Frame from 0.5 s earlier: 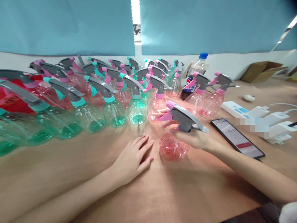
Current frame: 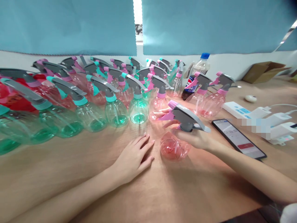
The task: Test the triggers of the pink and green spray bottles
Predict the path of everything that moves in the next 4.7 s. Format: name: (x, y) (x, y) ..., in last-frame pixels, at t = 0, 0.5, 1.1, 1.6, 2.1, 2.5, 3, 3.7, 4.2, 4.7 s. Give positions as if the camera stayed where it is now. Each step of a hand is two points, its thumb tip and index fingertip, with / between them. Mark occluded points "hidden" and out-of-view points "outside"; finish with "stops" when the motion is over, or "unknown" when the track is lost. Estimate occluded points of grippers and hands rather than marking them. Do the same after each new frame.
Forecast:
right hand: (174, 131)/(158, 115) (175, 131)/(160, 122) (176, 129)/(186, 131) (174, 131)/(160, 116) (173, 131)/(158, 113) (173, 130)/(158, 117) (174, 129)/(159, 117) (174, 130)/(158, 116) (176, 130)/(160, 120) (176, 130)/(182, 131)

